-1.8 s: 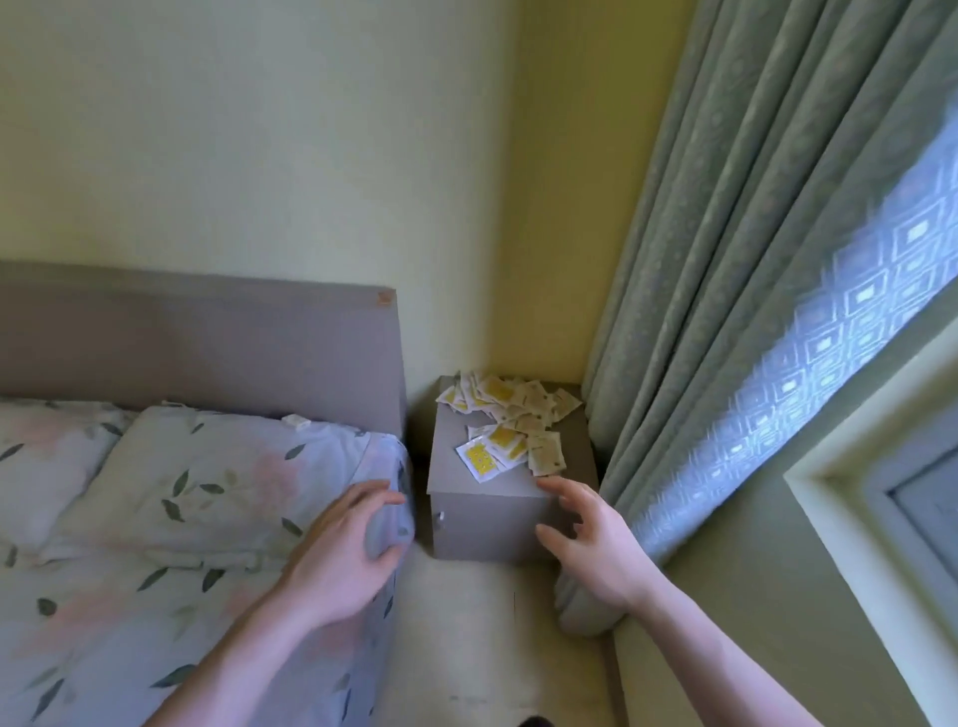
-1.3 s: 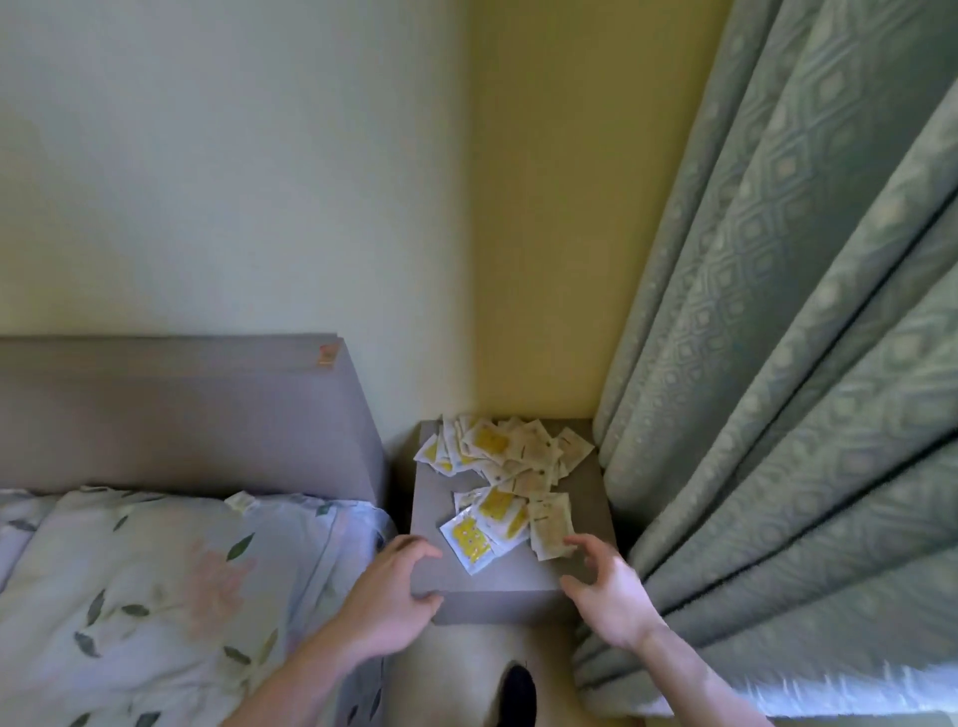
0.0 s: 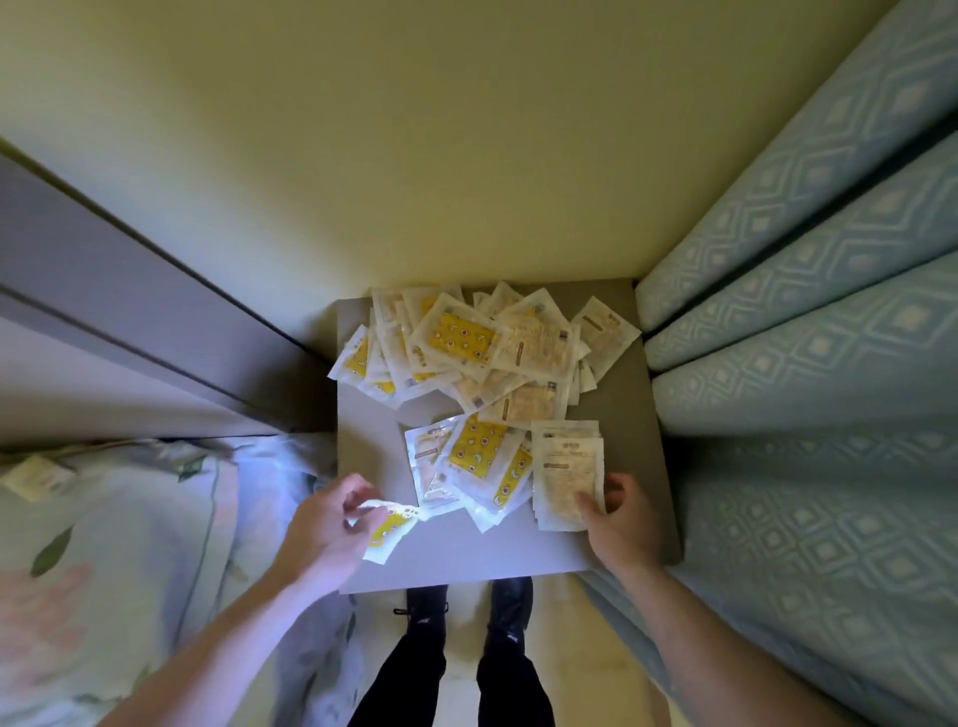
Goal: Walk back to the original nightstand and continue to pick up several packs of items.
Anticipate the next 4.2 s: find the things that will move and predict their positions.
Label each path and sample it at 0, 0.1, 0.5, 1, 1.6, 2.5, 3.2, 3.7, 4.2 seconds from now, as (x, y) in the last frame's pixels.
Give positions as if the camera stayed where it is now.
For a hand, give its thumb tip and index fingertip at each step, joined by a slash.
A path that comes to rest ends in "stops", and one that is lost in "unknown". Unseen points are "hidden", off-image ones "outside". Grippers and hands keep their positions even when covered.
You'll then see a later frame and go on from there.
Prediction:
bunch of yellow patterned packets: (388, 528) (403, 526) (478, 464) (482, 462) (502, 476) (493, 483) (477, 494) (491, 496) (504, 504)
bunch of beige printed packets: (569, 480) (578, 487) (610, 515) (598, 522) (599, 520) (604, 527) (595, 519) (592, 522) (588, 531)
left hand: (385, 508)/(377, 509) (402, 490)/(388, 499) (471, 446)/(455, 438) (497, 484)/(460, 438) (500, 493)/(468, 426) (493, 496)/(472, 416) (488, 515)/(463, 447) (509, 497)/(468, 454) (508, 509)/(478, 470)
right hand: (580, 494)/(595, 483) (586, 498)/(598, 486) (622, 527)/(617, 526) (608, 535)/(605, 534) (611, 534)/(607, 530) (614, 541)/(610, 536) (605, 533)/(601, 528) (602, 533)/(598, 530) (599, 541)/(596, 538)

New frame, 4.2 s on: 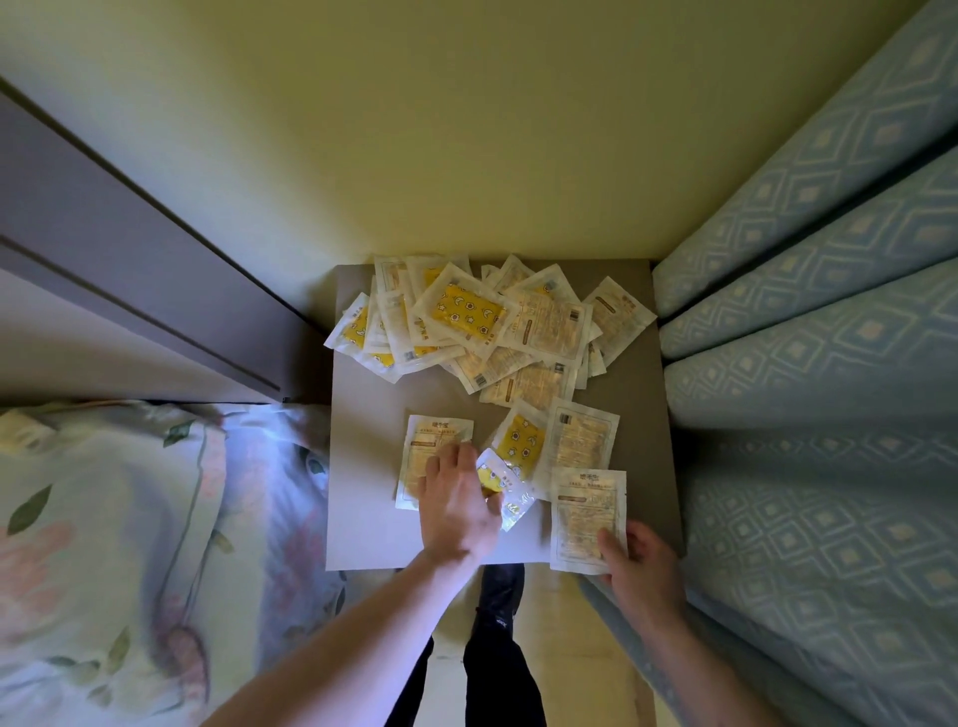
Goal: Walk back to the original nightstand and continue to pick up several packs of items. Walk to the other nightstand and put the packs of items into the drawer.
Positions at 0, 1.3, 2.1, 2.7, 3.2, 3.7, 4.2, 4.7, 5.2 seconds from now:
bunch of yellow patterned packets: (501, 487) (413, 488) (369, 503) outside hidden hidden hidden hidden hidden
bunch of beige printed packets: (588, 520) (581, 461) (551, 488) outside hidden hidden hidden hidden hidden
left hand: (505, 493)/(476, 451) (427, 484)/(419, 475) (387, 504)/(365, 512) outside unknown
right hand: (598, 531)/(596, 528) (599, 469)/(595, 468) (566, 508)/(559, 496) outside unknown

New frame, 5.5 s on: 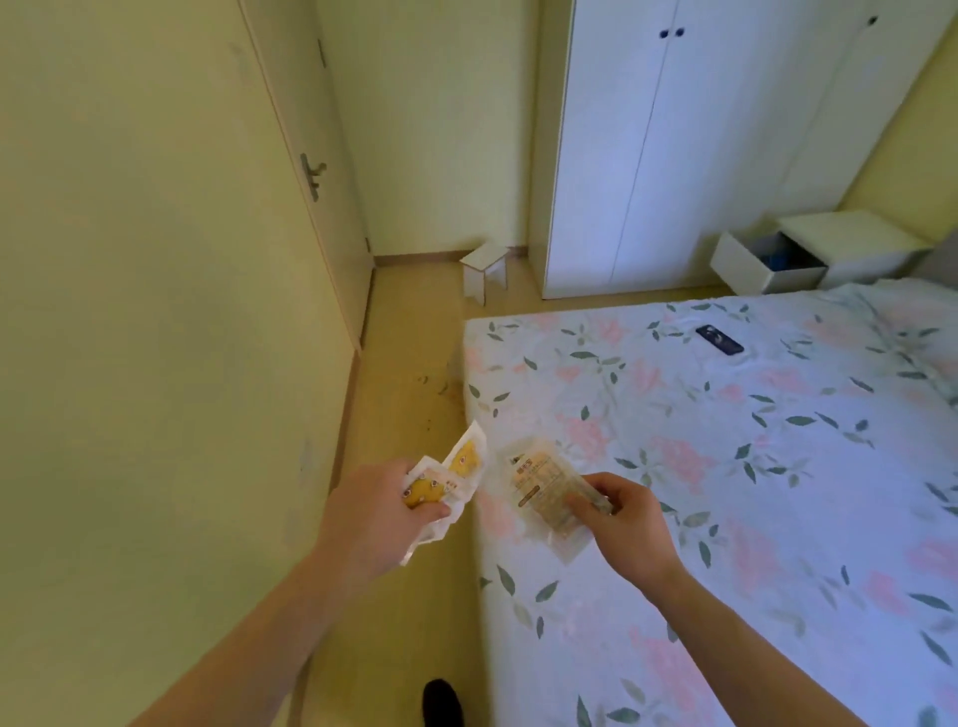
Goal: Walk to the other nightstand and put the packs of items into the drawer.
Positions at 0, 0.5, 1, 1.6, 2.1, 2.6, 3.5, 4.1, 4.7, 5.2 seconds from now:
bunch of yellow patterned packets: (443, 483) (439, 300) (427, 198) (466, 149) (454, 118) (506, 113) (649, 106) (720, 123) (760, 140) (771, 174)
bunch of beige printed packets: (552, 495) (514, 292) (475, 196) (498, 145) (481, 112) (520, 99) (664, 87) (735, 101) (801, 131) (807, 167)
left hand: (450, 500)/(425, 491) (445, 306)/(427, 302) (429, 203)/(420, 199) (466, 153)/(460, 153) (455, 123)/(451, 122) (504, 116)/(500, 116) (649, 109)/(643, 106) (719, 124)/(716, 125) (762, 141)/(759, 142) (773, 176)/(773, 175)
right hand: (571, 491)/(564, 487) (538, 320)/(534, 317) (500, 221)/(496, 216) (521, 181)/(519, 178) (499, 140)/(499, 138) (537, 134)/(537, 132) (676, 127)/(676, 125) (739, 152)/(741, 156) (796, 180)/(794, 188) (794, 217)/(792, 221)

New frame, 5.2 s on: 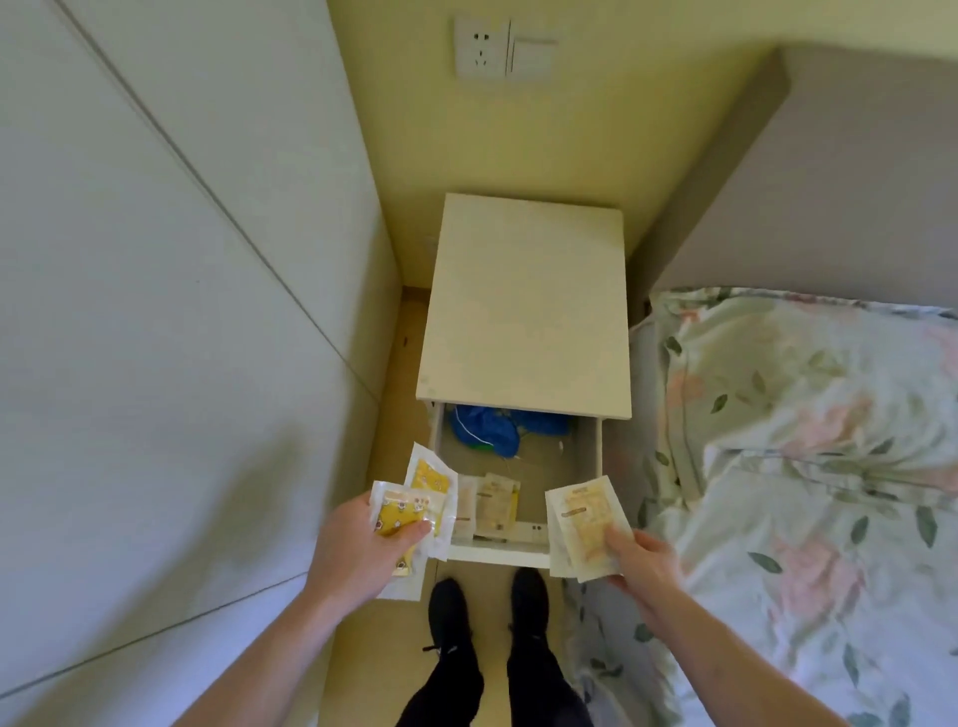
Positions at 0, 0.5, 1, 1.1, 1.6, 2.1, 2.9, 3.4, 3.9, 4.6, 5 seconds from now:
bunch of yellow patterned packets: (412, 510) (421, 468) (411, 474) (413, 472) (423, 470) (428, 480) (436, 475) (441, 471) (444, 473) (423, 477) (430, 478)
bunch of beige printed packets: (587, 526) (512, 474) (496, 475) (498, 475) (494, 477) (493, 477) (495, 477) (495, 477) (495, 477) (489, 490) (498, 498)
white remote control: (528, 531) (528, 531) (528, 531) (528, 531) (528, 531) (530, 528) (533, 525) (532, 530) (548, 486) stops
left hand: (432, 520)/(418, 505) (433, 474)/(422, 470) (422, 479)/(410, 474) (424, 478)/(413, 472) (436, 477)/(425, 468) (440, 484)/(429, 479) (447, 482)/(437, 474) (453, 477)/(442, 471) (454, 478)/(445, 468) (436, 480)/(426, 474) (443, 480)/(432, 475)
right hand: (604, 535)/(607, 540) (535, 491)/(536, 496) (527, 502)/(520, 505) (530, 504)/(522, 507) (514, 513)/(512, 510) (520, 508)/(521, 502) (538, 532)/(541, 521) (554, 535)/(551, 529) (560, 505)/(561, 492) (501, 492)/(498, 484) (508, 507)/(514, 500)

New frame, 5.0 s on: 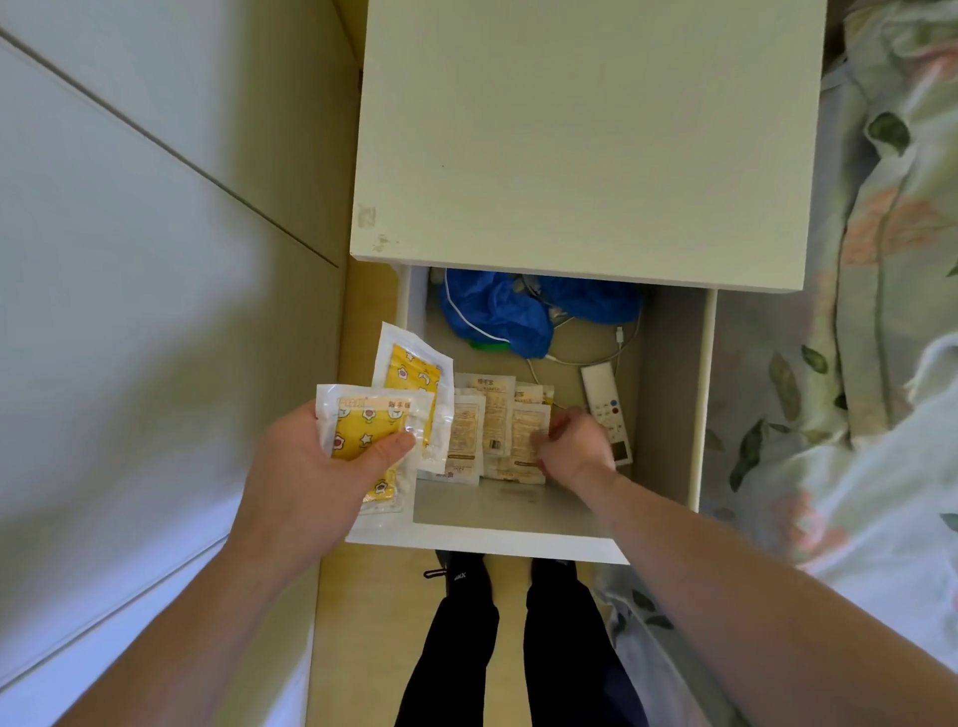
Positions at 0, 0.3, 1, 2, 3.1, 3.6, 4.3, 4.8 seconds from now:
bunch of yellow patterned packets: (383, 424) (384, 423) (408, 430) (400, 480) (440, 463) (533, 449) (524, 448) (524, 448)
bunch of beige printed packets: (521, 439) (512, 436) (514, 435) (510, 401) (510, 401) (510, 401) hidden hidden
left hand: (408, 432)/(390, 415) (407, 433)/(392, 418) (430, 448)/(408, 435) (426, 465)/(410, 460) (430, 428)/(440, 435) (510, 410)/(513, 411) (484, 463)/(492, 422) outside
right hand: (535, 434)/(545, 424) (506, 425)/(511, 424) (532, 467)/(542, 461) (525, 429)/(526, 422) (527, 436)/(535, 407) (609, 467)/(596, 415) (623, 496)/(610, 436) unknown

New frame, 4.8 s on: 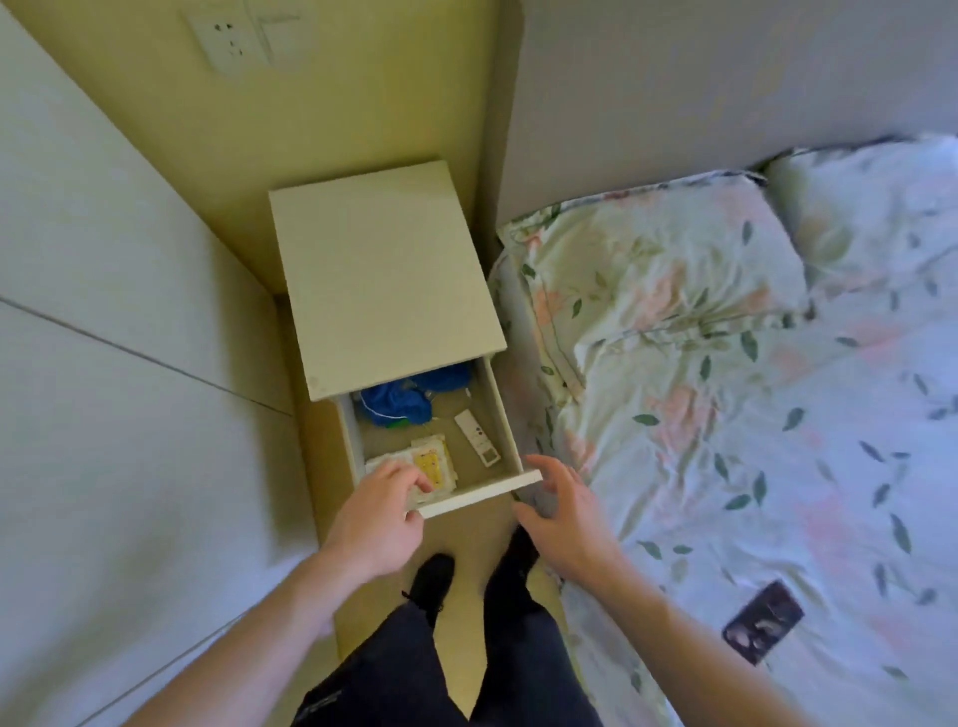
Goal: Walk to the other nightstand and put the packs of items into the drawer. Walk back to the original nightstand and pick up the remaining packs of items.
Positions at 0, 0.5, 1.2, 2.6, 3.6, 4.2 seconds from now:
left hand: (421, 506)/(439, 485) outside unknown
right hand: (520, 506)/(523, 459) outside unknown

